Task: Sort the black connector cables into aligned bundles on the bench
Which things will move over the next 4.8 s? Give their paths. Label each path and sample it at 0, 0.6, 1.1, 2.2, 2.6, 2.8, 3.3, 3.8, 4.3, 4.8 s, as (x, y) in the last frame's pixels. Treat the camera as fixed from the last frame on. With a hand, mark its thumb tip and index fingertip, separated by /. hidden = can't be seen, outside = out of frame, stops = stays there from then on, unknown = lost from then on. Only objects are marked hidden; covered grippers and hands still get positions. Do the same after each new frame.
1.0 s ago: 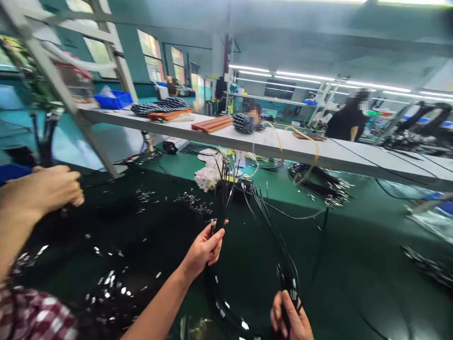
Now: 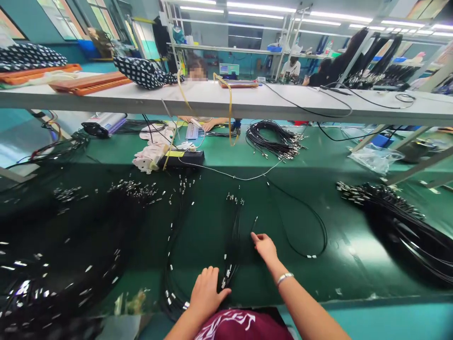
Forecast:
bundle of black connector cables: (212, 288) (204, 271) (209, 267) (206, 271) (203, 272) (201, 270) (203, 270) (207, 273) (213, 266) (223, 254)
left hand: (228, 287)/(222, 276) (207, 273)/(205, 278) (215, 275)/(212, 282) (211, 286)/(206, 293) (206, 281)/(206, 286) (208, 274)/(207, 273) (209, 264)/(208, 266) (215, 284)/(213, 275) (219, 283)/(220, 274) (234, 261)/(235, 261)
right hand: (252, 236)/(255, 240) (228, 249)/(228, 252) (225, 249)/(223, 254) (228, 232)/(226, 234) (231, 233)/(231, 235) (235, 248)/(233, 250) (250, 243)/(251, 242) (243, 240)/(245, 235) (232, 257)/(234, 252) (231, 261)/(233, 257)

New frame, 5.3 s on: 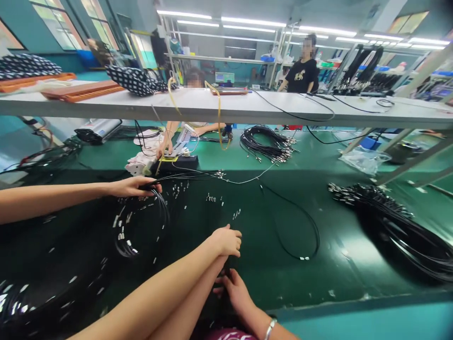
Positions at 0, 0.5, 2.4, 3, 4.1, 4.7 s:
bundle of black connector cables: (223, 269) (220, 246) hidden (220, 238) (211, 254) (210, 261)
left hand: (239, 221)/(245, 237) (216, 185)/(217, 185) unknown
right hand: (223, 273)/(224, 274) (249, 253)/(248, 253) unknown

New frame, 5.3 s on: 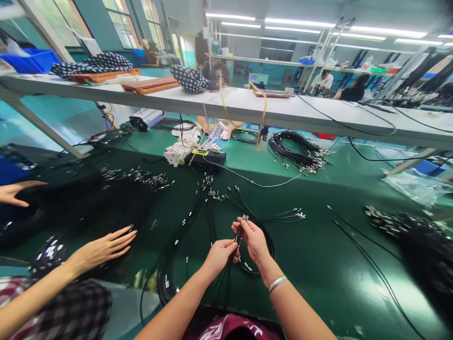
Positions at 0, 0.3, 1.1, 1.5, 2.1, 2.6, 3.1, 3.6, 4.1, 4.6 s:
bundle of black connector cables: (228, 260) (206, 269) (194, 271) (201, 256) (199, 245) (197, 252) (203, 249) (186, 261) (194, 276) (189, 264)
left hand: (241, 243)/(242, 251) (222, 228)/(223, 234) (185, 239)/(183, 238) (202, 229)/(200, 226) (205, 205)/(203, 203) (205, 202)/(202, 205) (216, 206)/(213, 207) (196, 216)/(194, 215) (209, 230)/(206, 231) (200, 208)/(206, 208)
right hand: (242, 221)/(239, 219) (247, 220)/(244, 222) (237, 211)/(236, 213) (226, 204)/(227, 206) (220, 196)/(218, 201) (225, 199)/(223, 200) (235, 200)/(232, 200) (225, 191)/(219, 188) (229, 201)/(222, 196) (229, 199)/(227, 199)

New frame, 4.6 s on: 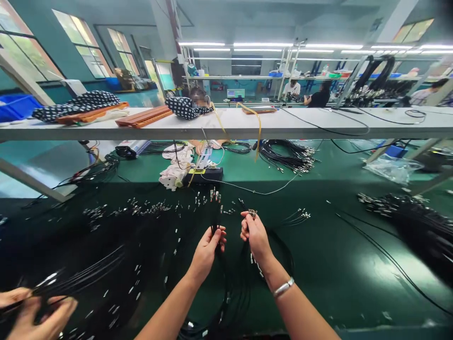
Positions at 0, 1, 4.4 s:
bundle of black connector cables: (223, 293) (224, 302) outside
left hand: (220, 231)/(224, 229) (225, 236)/(230, 235) outside
right hand: (246, 215)/(243, 215) (243, 216)/(243, 215) (209, 332)/(198, 305)

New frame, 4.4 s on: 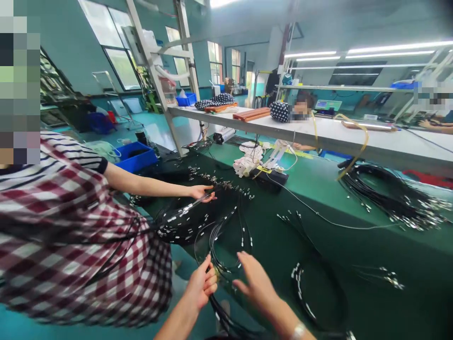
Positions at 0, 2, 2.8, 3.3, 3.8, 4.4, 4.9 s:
bundle of black connector cables: (218, 304) outside outside outside outside outside outside
left hand: (210, 256)/(212, 267) (266, 311)/(263, 317) (295, 309)/(284, 306) (318, 338)/(304, 328) outside outside outside
right hand: (247, 281)/(244, 258) outside outside outside outside outside outside

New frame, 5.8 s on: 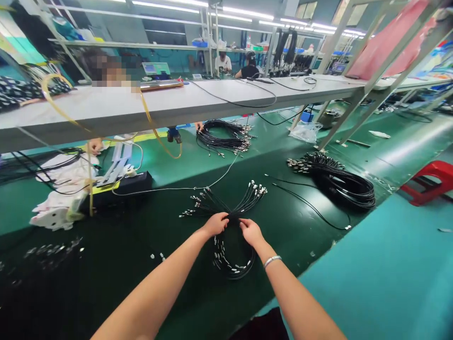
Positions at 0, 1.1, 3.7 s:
bundle of black connector cables: (234, 244) (234, 242) (237, 261)
right hand: (241, 223)/(238, 220) (237, 218)/(238, 216) (233, 225)/(224, 217)

